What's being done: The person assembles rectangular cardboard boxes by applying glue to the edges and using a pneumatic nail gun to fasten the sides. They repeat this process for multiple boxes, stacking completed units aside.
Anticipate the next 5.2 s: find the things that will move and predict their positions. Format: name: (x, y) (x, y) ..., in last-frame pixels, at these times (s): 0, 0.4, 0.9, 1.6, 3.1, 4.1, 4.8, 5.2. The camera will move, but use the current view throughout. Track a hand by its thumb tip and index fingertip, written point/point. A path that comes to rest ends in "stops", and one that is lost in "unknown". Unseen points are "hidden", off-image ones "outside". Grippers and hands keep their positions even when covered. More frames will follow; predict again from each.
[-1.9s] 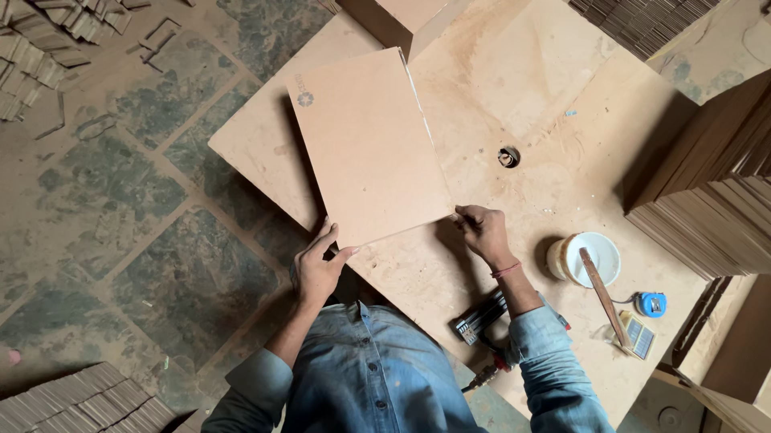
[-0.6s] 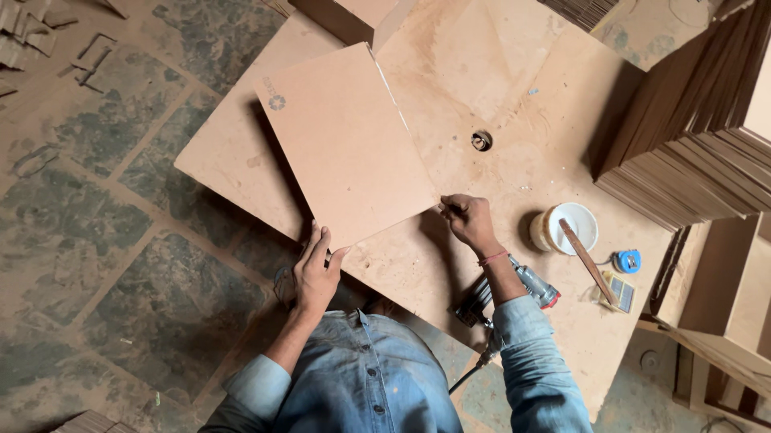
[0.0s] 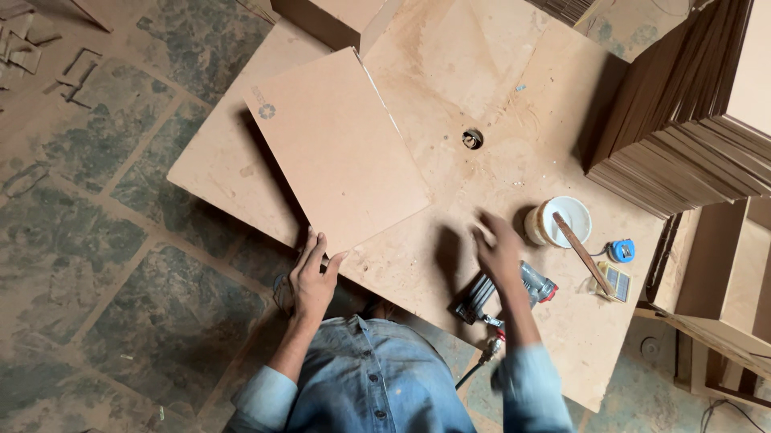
shallow brown board box with logo: (336, 152) (337, 150) (335, 148) (332, 150) (346, 149) (366, 197) (375, 207) (378, 209)
grey and red pneumatic nail gun: (506, 298) (512, 292) (464, 226) (431, 217) (337, 258) (411, 337) stops
left hand: (340, 253)/(321, 234) (339, 253)/(324, 233) (342, 252)/(323, 233) (345, 251)/(325, 231) (351, 252)/(342, 231) (289, 211)/(283, 164) (296, 224)/(293, 186) (297, 227)/(296, 192)
right hand: (476, 231)/(483, 213) (506, 309)/(514, 311) (479, 243)/(486, 236) (459, 240)/(468, 225) (390, 286)/(388, 262) (405, 352)/(416, 358) (395, 352)/(414, 349) (398, 353)/(412, 359)

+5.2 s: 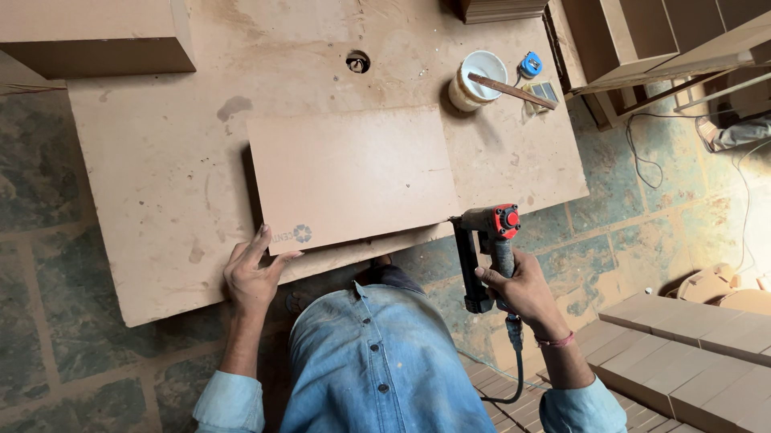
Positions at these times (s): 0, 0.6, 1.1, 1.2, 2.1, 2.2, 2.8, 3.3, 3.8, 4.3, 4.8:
shallow brown board box with logo: (353, 179) (354, 180) (350, 180) (350, 179) (347, 176) (347, 175) (345, 175) (344, 173) (345, 170) (350, 172) (294, 148)
grey and red pneumatic nail gun: (488, 249) (446, 255) (447, 258) (440, 259) (379, 266) (355, 269) (353, 269) (325, 269) (344, 272) (382, 262) (450, 208)
left hand: (297, 253)/(268, 225) (298, 255)/(270, 225) (300, 255)/(271, 227) (299, 255)/(271, 227) (298, 253)/(275, 225) (297, 252)/(277, 224) (293, 250)/(277, 224) (283, 249)/(281, 220) (288, 243)/(279, 219) (274, 156)/(266, 121) (318, 246)/(291, 233)
right hand: (478, 269)/(486, 263) (441, 281)/(456, 281) (438, 281)/(451, 282) (433, 283)/(447, 284) (375, 294)/(388, 287) (353, 299)/(365, 289) (348, 298)/(361, 290) (324, 301)/(331, 285) (345, 301)/(355, 292) (380, 279)/(387, 273) (447, 230)/(447, 216)

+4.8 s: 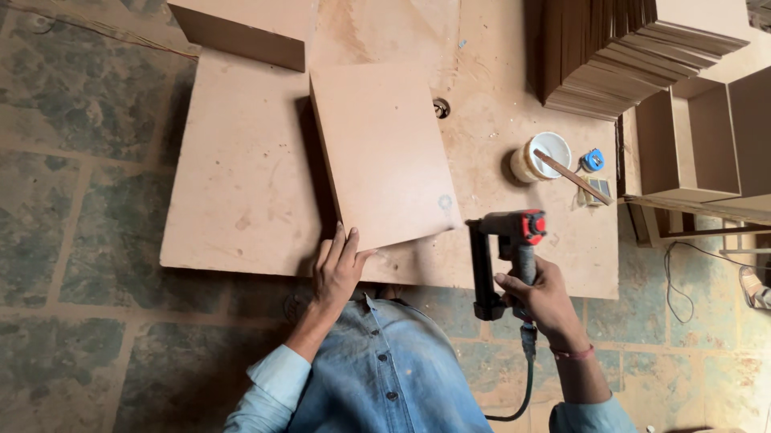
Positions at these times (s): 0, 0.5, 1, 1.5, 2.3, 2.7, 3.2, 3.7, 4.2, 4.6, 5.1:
shallow brown board box with logo: (383, 156) (389, 152) (389, 152) (391, 148) (391, 149) (391, 148) (396, 143) (411, 148) (419, 190) (424, 193) (428, 193)
grey and red pneumatic nail gun: (507, 255) (499, 255) (500, 252) (466, 259) (432, 263) (424, 267) (409, 269) (413, 269) (537, 282) (537, 284) (497, 282)
left hand: (369, 250)/(353, 228) (378, 248)/(360, 227) (379, 250)/(362, 227) (380, 248)/(364, 226) (373, 248)/(367, 230) (358, 255)/(367, 231) (352, 235)/(368, 217) (368, 114)/(360, 72) (366, 256)/(349, 223) (368, 258)/(353, 224) (371, 256)/(356, 223)
right hand: (499, 275)/(501, 262) (491, 277)/(494, 260) (493, 275)/(496, 259) (464, 284)/(470, 274) (431, 291)/(438, 281) (424, 294)/(428, 280) (412, 299)/(418, 290) (409, 297)/(415, 284) (525, 300)/(528, 289) (526, 303)/(534, 304) (491, 308)/(497, 299)

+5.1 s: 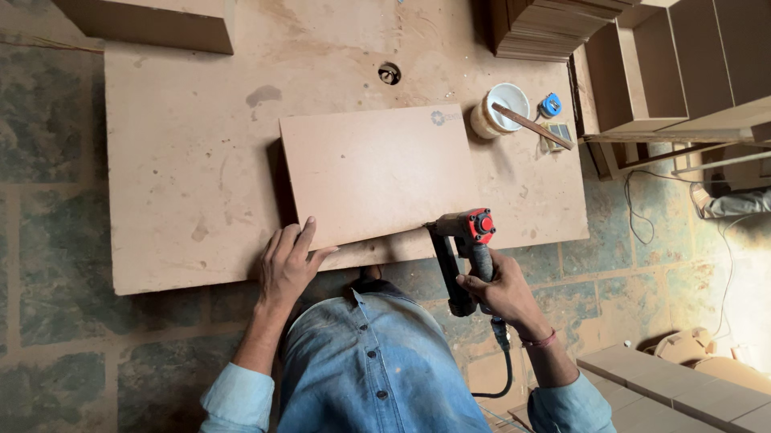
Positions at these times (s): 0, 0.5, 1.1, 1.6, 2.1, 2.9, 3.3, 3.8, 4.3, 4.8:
shallow brown board box with logo: (379, 173) (385, 170) (391, 167) (394, 163) (390, 169) (378, 178) (365, 150) (362, 169) (360, 170) (358, 180)
grey and red pneumatic nail gun: (463, 251) (426, 257) (407, 261) (377, 263) (517, 224) (519, 182) stops
wooden glue spreader stick: (531, 126) (531, 126) (531, 126) (531, 126) (531, 126) (531, 126) (531, 126) (517, 107) (528, 119) (522, 152)
left hand: (333, 249)/(310, 219) (324, 249)/(310, 223) (311, 254)/(317, 223) (302, 256)/(322, 220) (320, 197)/(286, 169) (307, 161)/(285, 166) (240, 203)/(261, 185) (280, 184)/(273, 189) (280, 182)/(272, 189) (278, 203)/(266, 200)
right hand: (461, 278)/(466, 267) (428, 287)/(429, 270) (403, 289)/(410, 279) (377, 292)/(385, 283) (509, 236)/(512, 233) (465, 127)/(454, 125) (498, 170)/(468, 159) (521, 120)/(523, 112) (527, 121)/(529, 126) (529, 163)/(523, 167)

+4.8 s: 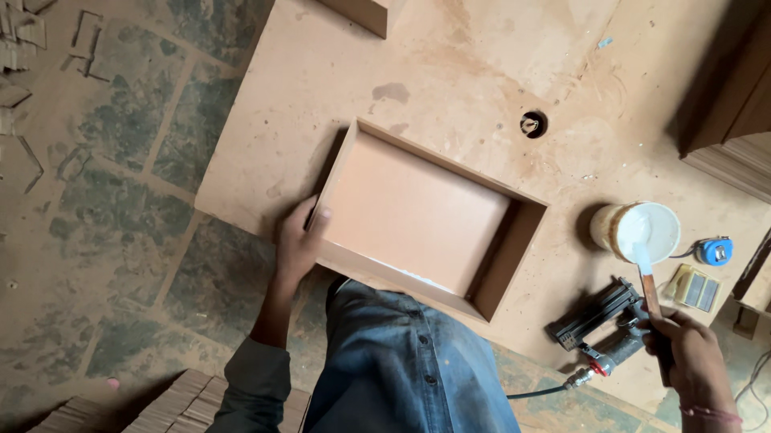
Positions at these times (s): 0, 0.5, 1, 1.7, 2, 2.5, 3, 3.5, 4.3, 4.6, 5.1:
shallow brown board box with logo: (422, 224) (402, 203) (403, 213) (408, 201) (399, 207) (407, 204) (406, 201) (380, 192) (393, 195) (399, 222) (404, 222)
wooden glue spreader stick: (652, 303) (590, 293) (531, 266) (512, 327) (449, 311) (394, 282) (405, 307) (404, 317) (435, 337) (427, 315) (343, 266)
left hand: (322, 216)/(322, 202) (306, 163)/(290, 141) (324, 259)/(319, 229) (395, 278)/(374, 264) (334, 266)/(323, 252) (269, 199)/(280, 175) (324, 235)/(341, 190) (340, 255)/(342, 233) (363, 262)/(364, 226) (363, 269)/(361, 239) (246, 214)/(247, 195)
right hand: (656, 317)/(647, 315) (582, 307)/(581, 283) (545, 283)/(534, 259) (516, 338)/(521, 320) (457, 333)/(463, 309) (400, 309)/(407, 286) (403, 318)/(407, 304) (403, 340)/(408, 313) (421, 346)/(432, 332) (411, 338)/(424, 316) (344, 301)/(351, 272)

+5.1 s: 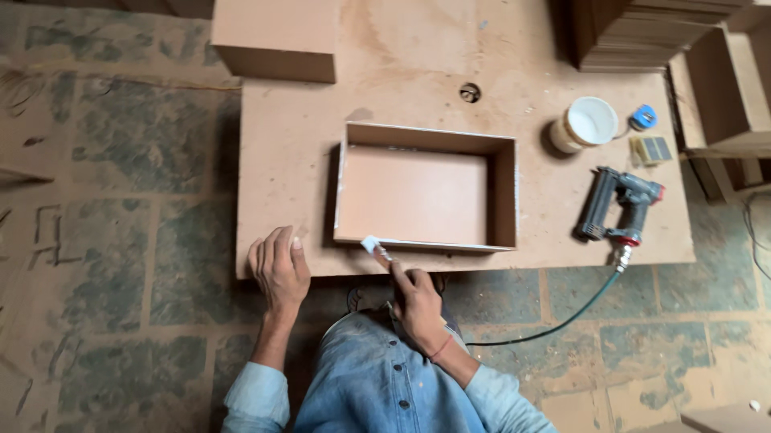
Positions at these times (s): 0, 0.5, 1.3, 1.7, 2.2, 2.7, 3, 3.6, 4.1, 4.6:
shallow brown board box with logo: (426, 188) (426, 188) (426, 188) (415, 186) (437, 185) (437, 185) (445, 181) (427, 204) (427, 194) (426, 192)
wooden glue spreader stick: (388, 263) (360, 249) (531, 276) (573, 242) (604, 135) stops
flat brown board sheet: hidden hidden hidden hidden outside outside (694, 2) (439, 183) (446, 176) (448, 178)
left hand: (296, 239)/(290, 226) (286, 249)/(281, 237) (303, 235)/(302, 217) (322, 243)/(311, 199) (363, 243)/(323, 218) (368, 218)/(333, 194) (410, 195)/(367, 145) (403, 265)/(355, 211) (390, 248)/(345, 207) (389, 245)/(352, 204)
right hand: (405, 294)/(400, 259) (369, 285)/(363, 248) (521, 290)/(531, 266) (571, 252)/(583, 234) (623, 43)/(654, 8) outside outside (528, 154)/(523, 145) (515, 146)/(514, 135) (511, 156)/(509, 145)

